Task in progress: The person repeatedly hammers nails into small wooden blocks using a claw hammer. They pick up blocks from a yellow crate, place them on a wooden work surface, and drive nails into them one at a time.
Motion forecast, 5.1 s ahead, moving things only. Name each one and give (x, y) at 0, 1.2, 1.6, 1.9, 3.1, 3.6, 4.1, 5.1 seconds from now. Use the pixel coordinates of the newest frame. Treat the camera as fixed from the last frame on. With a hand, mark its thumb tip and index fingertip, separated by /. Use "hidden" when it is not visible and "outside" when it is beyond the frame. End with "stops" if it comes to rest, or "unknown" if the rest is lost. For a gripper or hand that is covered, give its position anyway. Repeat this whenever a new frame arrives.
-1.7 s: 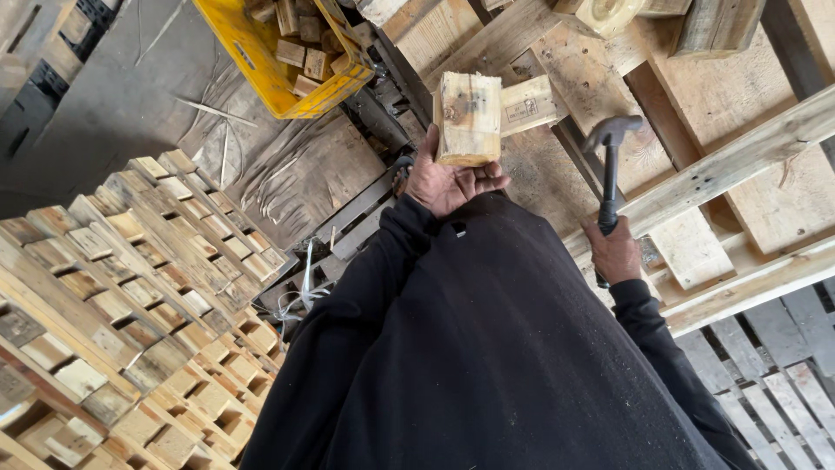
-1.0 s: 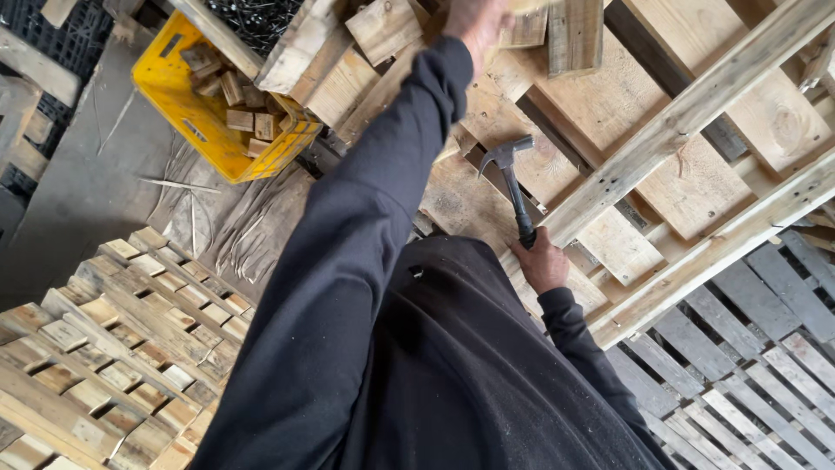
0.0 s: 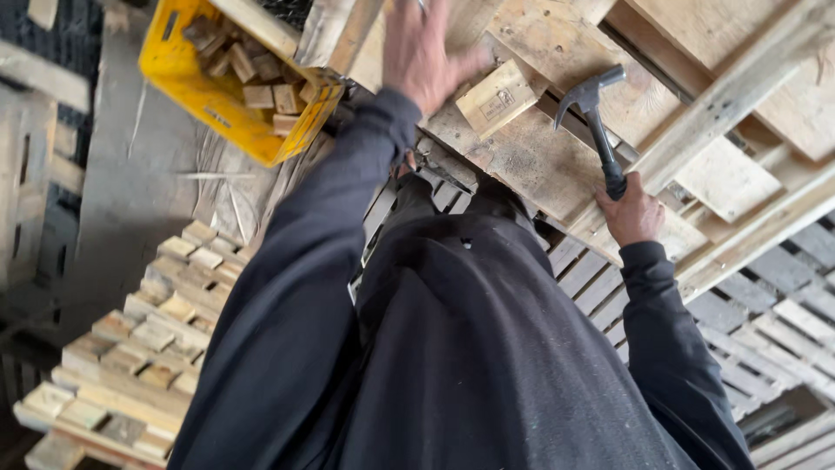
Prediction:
claw hammer with black handle: (598, 128) (597, 131) (596, 134) (594, 134) (592, 133) (552, 202) (541, 273) (528, 177)
yellowish stamped wooden block: (496, 98) (473, 117) (472, 107) (472, 119) (472, 119) hidden hidden hidden
stamped wooden block with ring mark: outside outside outside outside (541, 33) (465, 140) (459, 128) (467, 116)
left hand: (500, 88)/(472, 10) (488, 153)/(445, 96) (494, 133)/(443, 70) (531, 27)/(515, 12) (558, 53)/(521, 9) (470, 162)/(462, 85) (472, 152)/(446, 92) (473, 143)/(442, 88)
right hand: (597, 189)/(625, 186) (594, 189)/(624, 192) (594, 190)/(623, 192) (592, 191)/(619, 192) (591, 190)/(620, 188) (521, 253)/(525, 246) (544, 267)/(537, 265) (535, 231)/(529, 246)

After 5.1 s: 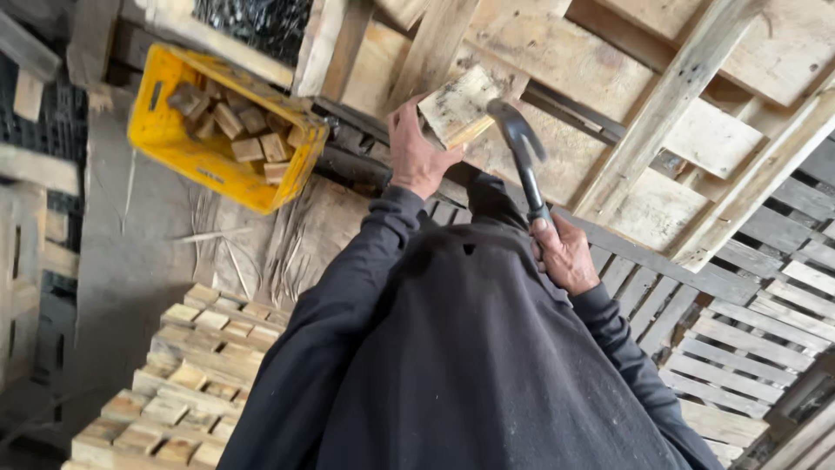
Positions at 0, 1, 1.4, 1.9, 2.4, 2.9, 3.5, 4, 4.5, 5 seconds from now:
claw hammer with black handle: (524, 163) (607, 92) (607, 92) (607, 92) (625, 121) (537, 168) (545, 137) (542, 160) (535, 182) (544, 177)
yellowish stamped wooden block: hidden (451, 133) (335, 149) (452, 124) (492, 133) (494, 128) (486, 127) (483, 124) (486, 130) (486, 136)
stamped wooden block with ring mark: (462, 107) (527, 115) (462, 134) hidden hidden hidden hidden hidden hidden hidden
left hand: (465, 143)/(428, 97) (466, 169)/(426, 139) (344, 170)/(329, 150) (468, 157)/(421, 106) (485, 159)/(473, 94) (474, 175)/(458, 112) (470, 183)/(451, 118) (474, 173)/(451, 111) stops
right hand: (541, 215)/(536, 233) (523, 146)/(534, 83) (471, 121)/(475, 93) (583, 143)/(614, 112) (608, 154)/(609, 153) (532, 223)/(540, 219) (544, 201)/(554, 205) (548, 213)/(560, 212) (539, 233)/(551, 226) (544, 236)/(549, 249)

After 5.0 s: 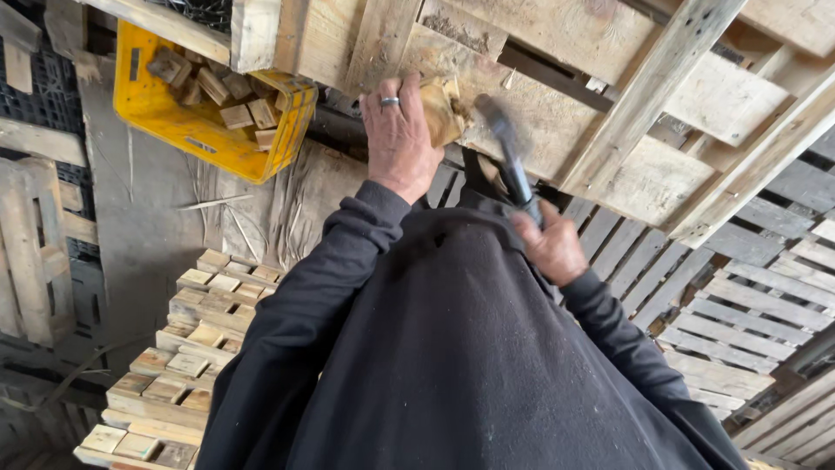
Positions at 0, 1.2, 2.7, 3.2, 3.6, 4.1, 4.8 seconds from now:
claw hammer with black handle: (509, 157) (559, 128) (476, 165) (608, 299) (480, 140) (604, 259) (485, 151)
yellowish stamped wooden block: (440, 111) (443, 109) (441, 107) (453, 95) (453, 98) (466, 83) (473, 82)
left hand: (444, 148)/(414, 73) (438, 134)/(415, 68) (453, 143)/(408, 93) (462, 131)/(425, 84) (460, 124)/(422, 79) (490, 129)/(430, 70) (484, 124)/(449, 70)
right hand: (523, 215)/(530, 227) (542, 201)/(547, 203) (540, 210)/(540, 218) (643, 266)/(619, 236) (553, 183)/(551, 196) (574, 232)/(562, 197) (558, 184)/(560, 194)

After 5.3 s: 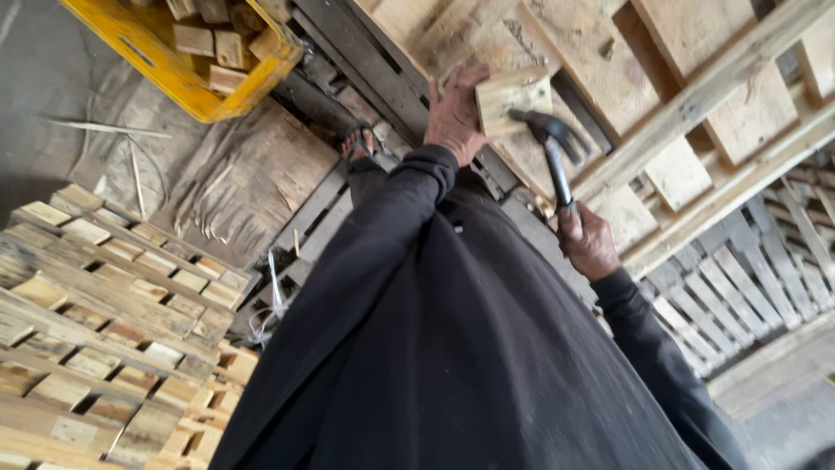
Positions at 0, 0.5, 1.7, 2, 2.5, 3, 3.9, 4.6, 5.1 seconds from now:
claw hammer with black handle: (556, 167) (599, 186) (582, 134) (576, 137) (590, 129) (564, 117) (685, 292) (546, 168) (557, 188)
yellowish stamped wooden block: (513, 103) (514, 99) outside outside hidden hidden hidden hidden hidden
weathered wooden block with nails: hidden hidden outside outside outside (479, 8) (478, 117) stops
left hand: (502, 133)/(493, 75) (506, 132)/(491, 77) outside outside outside outside/(466, 26) (473, 147)/(466, 87) (481, 149)/(469, 84) (473, 151)/(466, 89)
right hand: (564, 213)/(562, 215) (590, 212)/(568, 216) (566, 164)/(562, 179) (562, 167)/(557, 179) (568, 156)/(563, 172) (541, 154)/(553, 170) (639, 306)/(613, 265) (552, 236)/(545, 234) (538, 232)/(526, 240)

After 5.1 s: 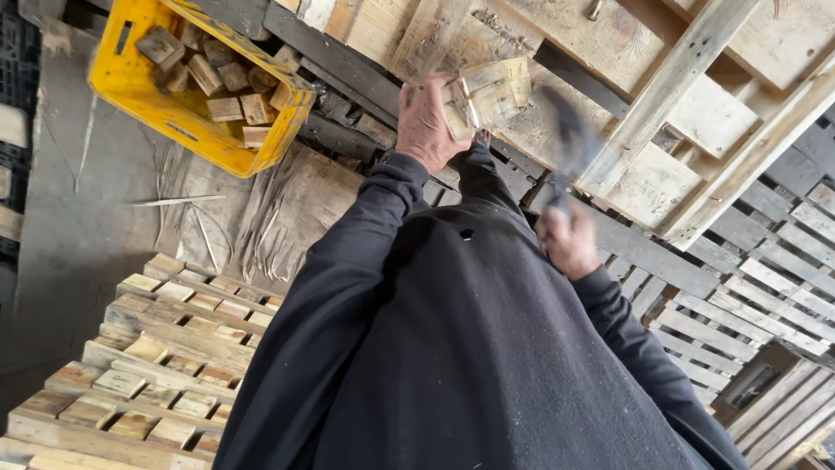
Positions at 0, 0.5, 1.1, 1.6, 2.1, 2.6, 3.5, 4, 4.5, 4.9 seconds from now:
claw hammer with black handle: (566, 157) (535, 136) (795, 249) (718, 175) (666, 164) (603, 153) (670, 254) (758, 309) (778, 301) (660, 152)
weathered wooden block with nails: (472, 104) (472, 94) (515, 82) (514, 96) stops
left hand: (475, 141)/(450, 82) (483, 127)/(451, 62) (498, 108)/(518, 43) (502, 132)/(515, 58) (497, 122)/(514, 57) (499, 123)/(517, 51) (491, 117)/(512, 52) (493, 132)/(507, 59) (488, 122)/(506, 58) (495, 113)/(513, 59)
right hand: (554, 207)/(547, 218) (539, 189)/(531, 207) (754, 276)/(728, 216) (652, 218)/(617, 213) (608, 213)/(595, 214) (578, 208)/(564, 216) (591, 235)/(578, 225) (677, 275)/(644, 237) (696, 295)/(676, 246) (606, 222)/(587, 219)

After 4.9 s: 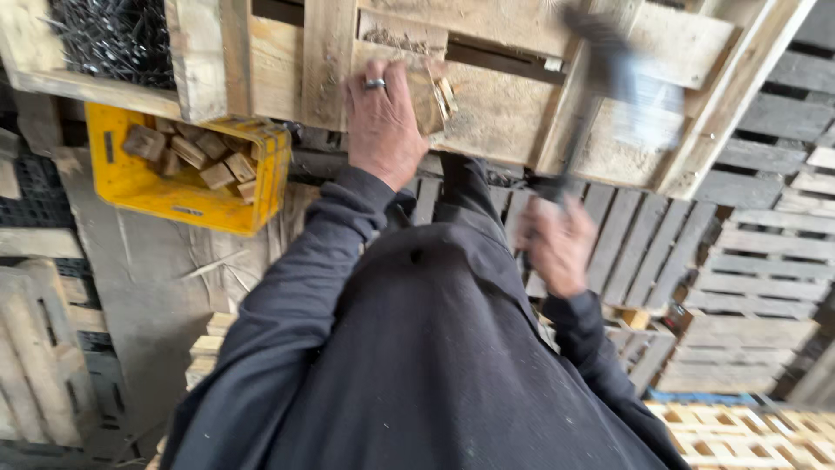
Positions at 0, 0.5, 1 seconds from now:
claw hammer with black handle: (583, 117) (510, 150) (469, 166)
weathered wooden block with nails: (428, 101) (423, 100) (411, 99)
left hand: (411, 120)/(402, 64) (409, 126)/(397, 65) (414, 134)/(385, 67)
right hand: (543, 212)/(530, 209) (503, 206)/(500, 218) (466, 209)/(468, 214)

